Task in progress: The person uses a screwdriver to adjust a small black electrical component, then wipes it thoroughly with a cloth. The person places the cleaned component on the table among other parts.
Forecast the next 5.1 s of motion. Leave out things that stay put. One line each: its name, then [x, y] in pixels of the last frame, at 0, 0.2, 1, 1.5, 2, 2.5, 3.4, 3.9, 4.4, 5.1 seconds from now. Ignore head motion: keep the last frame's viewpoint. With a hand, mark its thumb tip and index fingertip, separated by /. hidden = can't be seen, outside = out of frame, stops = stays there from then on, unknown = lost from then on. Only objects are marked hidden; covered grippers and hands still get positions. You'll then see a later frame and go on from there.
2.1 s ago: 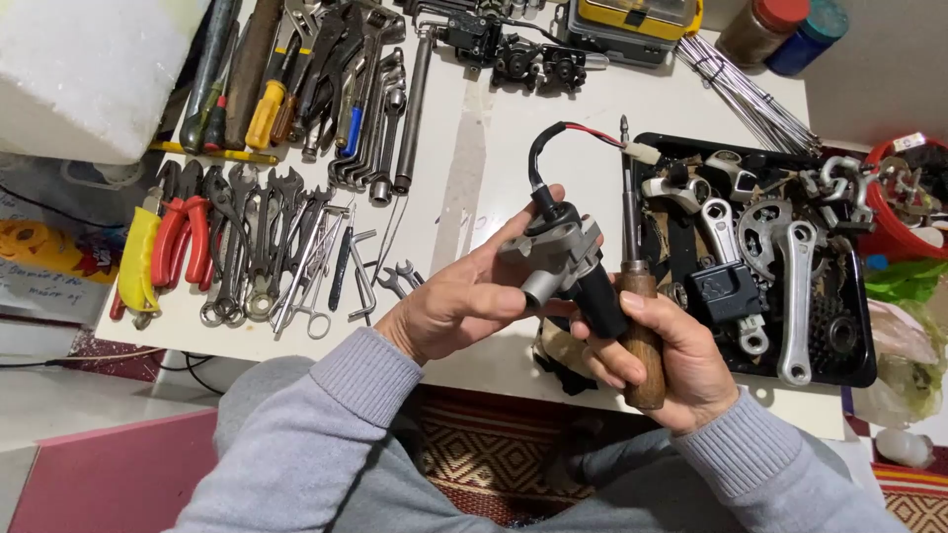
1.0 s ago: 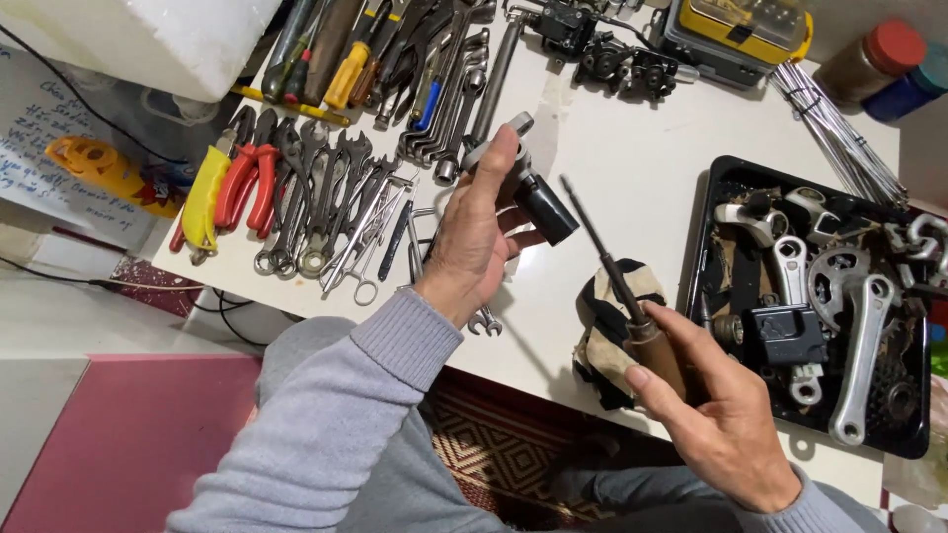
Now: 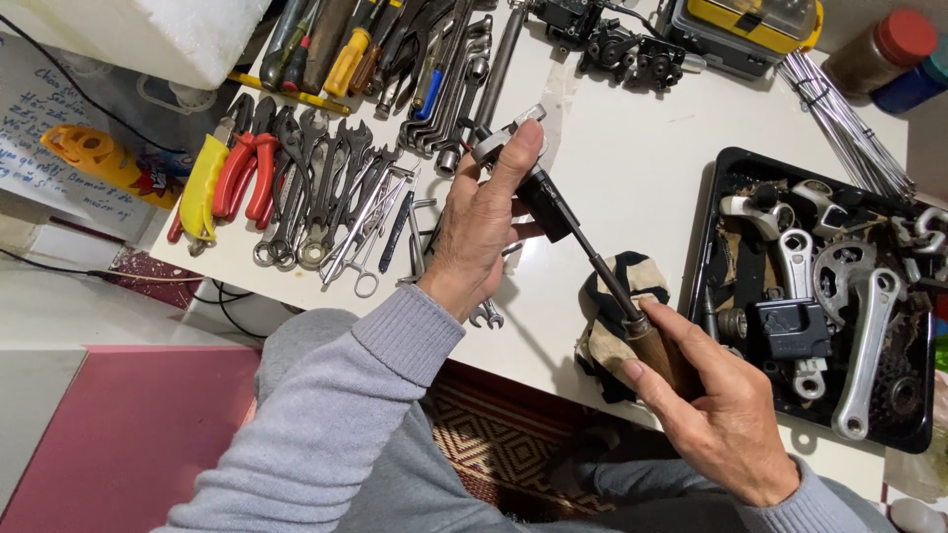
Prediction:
left hand: [529, 134]/[519, 135] [530, 135]/[533, 137] [536, 139]/[476, 140] [536, 140]/[476, 140] [530, 140]/[500, 136] [532, 141]/[500, 140] [539, 146]/[485, 146] [536, 143]/[490, 144] [545, 155]/[481, 152] [543, 153]/[479, 151]
right hand: [634, 369]/[647, 306] [636, 359]/[650, 298] [636, 368]/[650, 324] [654, 349]/[622, 360] [656, 359]/[628, 369] [657, 362]/[633, 369] [635, 382]/[660, 362] [627, 382]/[657, 348] [635, 384]/[641, 327] [621, 384]/[645, 360]

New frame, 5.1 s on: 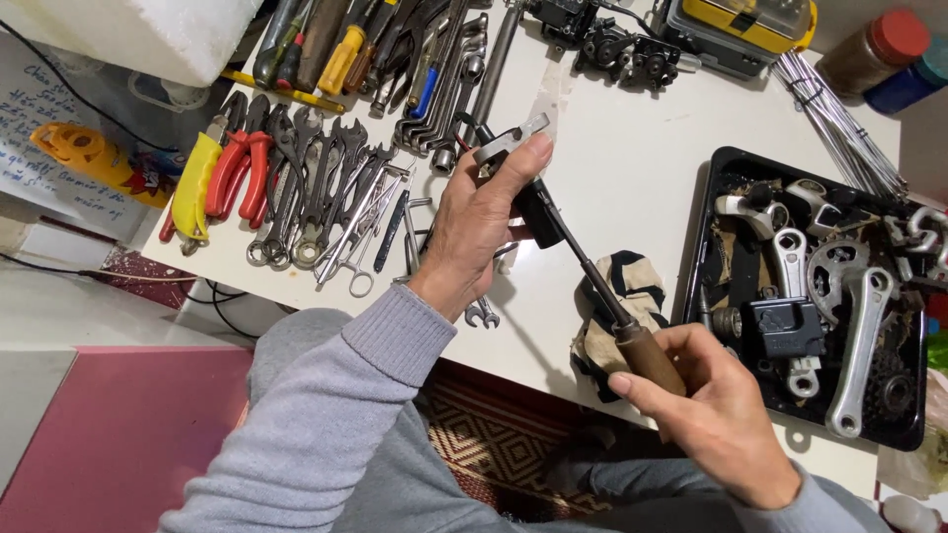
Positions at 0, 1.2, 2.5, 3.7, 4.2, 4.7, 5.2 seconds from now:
left hand: [539, 147]/[476, 147] [544, 149]/[476, 151] [536, 139]/[516, 138] [538, 142]/[535, 135] [538, 143]/[530, 135] [537, 144]/[537, 137] [537, 141]/[539, 135]
right hand: [617, 380]/[642, 357] [632, 383]/[655, 382] [647, 366]/[630, 374] [640, 370]/[633, 316] [639, 361]/[618, 352] [634, 367]/[617, 354] [646, 361]/[619, 344]

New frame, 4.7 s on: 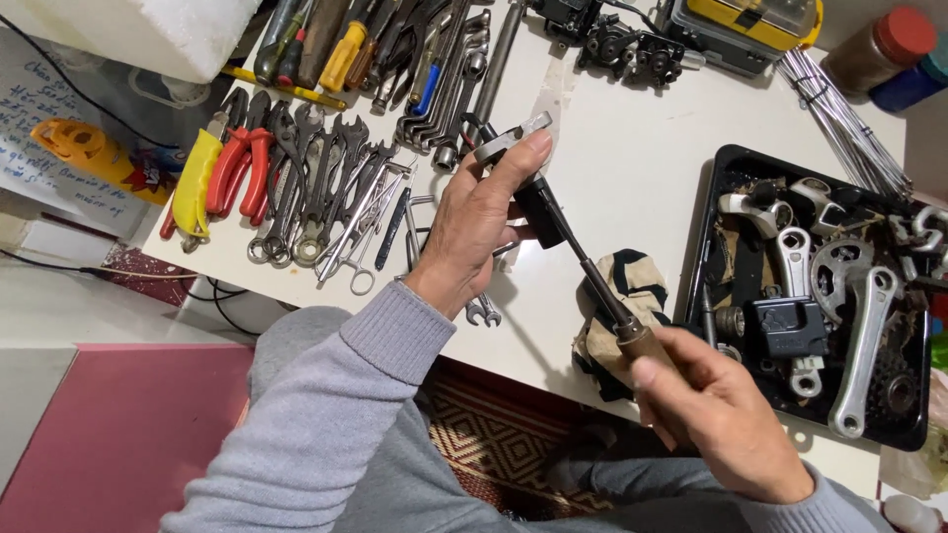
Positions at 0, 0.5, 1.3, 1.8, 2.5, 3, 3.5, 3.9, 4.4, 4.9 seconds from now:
left hand: [542, 145]/[541, 137] [542, 142]/[543, 135] [542, 142]/[546, 135] [547, 146]/[548, 136] [545, 147]/[550, 136] [547, 150]/[557, 138] [533, 134]/[550, 135] [543, 147]/[563, 152] [539, 153]/[547, 135] [538, 147]/[550, 129]
right hand: [638, 369]/[620, 356] [650, 364]/[623, 346] [655, 369]/[662, 376] [649, 375]/[657, 384] [651, 364]/[632, 380] [661, 362]/[664, 381] [652, 363]/[633, 347] [664, 353]/[636, 367] [658, 369]/[637, 367] [644, 365]/[665, 335]

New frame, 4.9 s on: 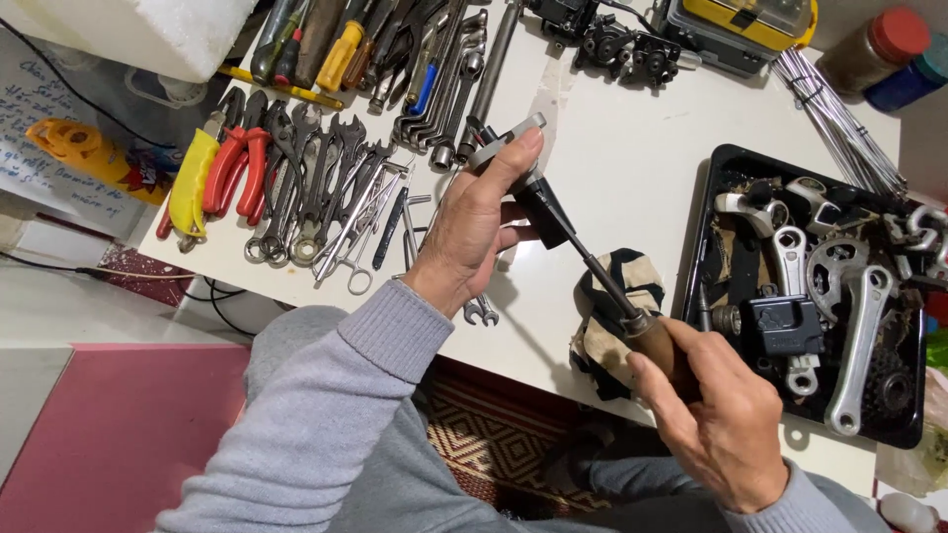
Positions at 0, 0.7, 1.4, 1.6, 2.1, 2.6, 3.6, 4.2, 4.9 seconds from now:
black and silver ignition switch with wire: [526, 181] [530, 181] [536, 188] [538, 186] [529, 181] [512, 175] [518, 187] [526, 190] [569, 217]
wooden-handled screwdriver: [628, 311] [631, 310] [622, 322] [626, 322] [615, 318] [606, 294] [628, 217] [634, 180] [634, 180]
black and cream striped cloth: [610, 326] [610, 326] [610, 326] [610, 326] [610, 326] [610, 326] [610, 326] [610, 326] [608, 274]
left hand: [532, 143]/[545, 127] [532, 147]/[543, 132] [535, 158]/[556, 147] [532, 155]/[553, 144] [524, 144]/[542, 130] [470, 114]/[517, 135] [481, 117]/[533, 135] [509, 114]/[537, 163] [600, 188]/[600, 215]
right hand: [638, 361]/[659, 331] [641, 363]/[662, 322] [646, 366]/[615, 345] [646, 364]/[621, 373] [638, 355]/[620, 372] [656, 339]/[643, 311] [641, 247]/[655, 207] [605, 297]/[640, 262] [635, 288]/[637, 263]

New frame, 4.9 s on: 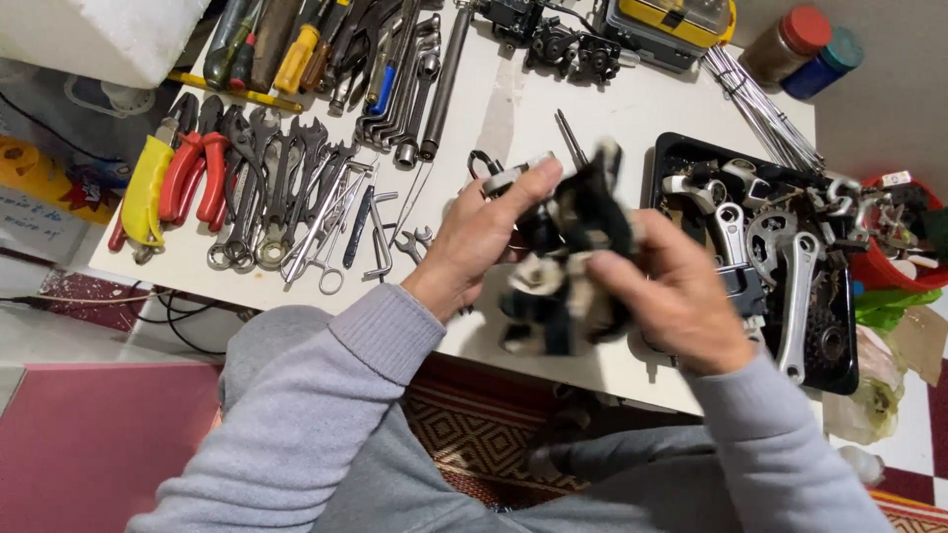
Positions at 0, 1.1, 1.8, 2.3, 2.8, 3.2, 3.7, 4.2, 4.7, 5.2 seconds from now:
black and silver ignition switch with wire: [530, 200] [551, 199] [563, 213] [567, 214] [564, 214] [554, 186] [561, 208] [548, 216] [535, 213] [500, 175]
black and cream striped cloth: [570, 255] [612, 225] [599, 260] [582, 298] [582, 298] [654, 232] [620, 258] [618, 250] [608, 260] [632, 269]
left hand: [556, 169]/[558, 197] [572, 188]/[562, 194] [575, 248]/[558, 194] [582, 252]/[578, 188] [582, 250]/[570, 180] [557, 213]/[539, 161] [560, 212]/[560, 171] [575, 213]/[557, 195] [565, 194]/[530, 201] [521, 159]/[487, 166]
right hand: [595, 263]/[595, 241] [590, 248]/[613, 228] [580, 241]/[590, 233] [600, 211]/[578, 253] [596, 200]/[563, 235] [662, 221]/[635, 244] [592, 251]/[593, 252] [578, 265]/[589, 234] [616, 217]/[589, 224] [720, 191]/[700, 198]

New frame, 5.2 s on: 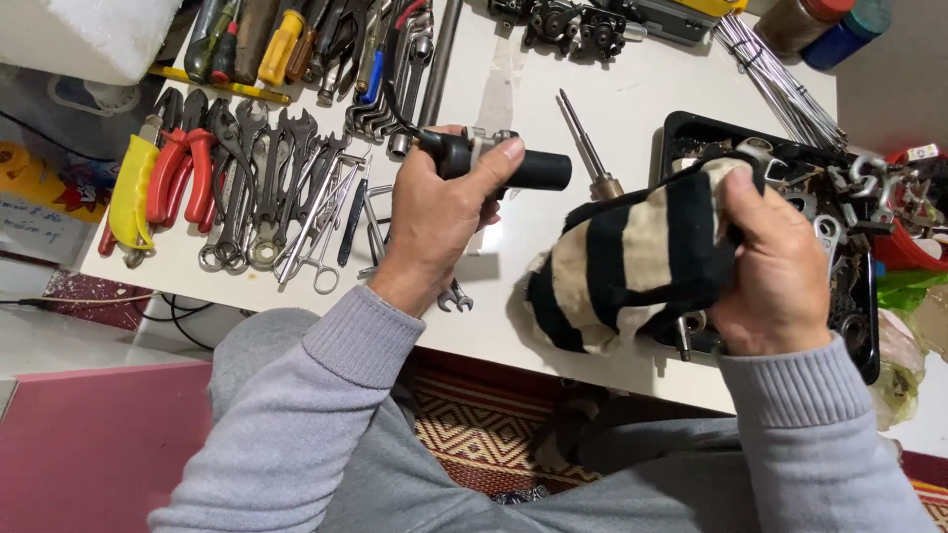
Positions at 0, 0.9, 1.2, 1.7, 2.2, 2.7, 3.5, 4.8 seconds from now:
black and silver ignition switch with wire: [493, 163] [556, 219] [546, 234] [553, 223] [550, 224] [546, 228] [532, 197] [542, 208]
black and cream striped cloth: [637, 259] [574, 312] [565, 316] [565, 321] [561, 297] [553, 293] [581, 284] [569, 293]
left hand: [514, 145]/[479, 153] [578, 199]/[562, 201] [561, 179]/[557, 219] [574, 193]/[565, 201] [570, 171]/[571, 217] [554, 179]/[578, 233] [508, 150]/[528, 187] [518, 157]/[535, 191]
right hand: [731, 173]/[710, 181] [570, 256]/[564, 249] [566, 265]/[594, 243] [604, 238]/[573, 270] [609, 237]/[605, 247] [611, 233]/[611, 271] [660, 193]/[648, 220] [627, 232]/[625, 201]

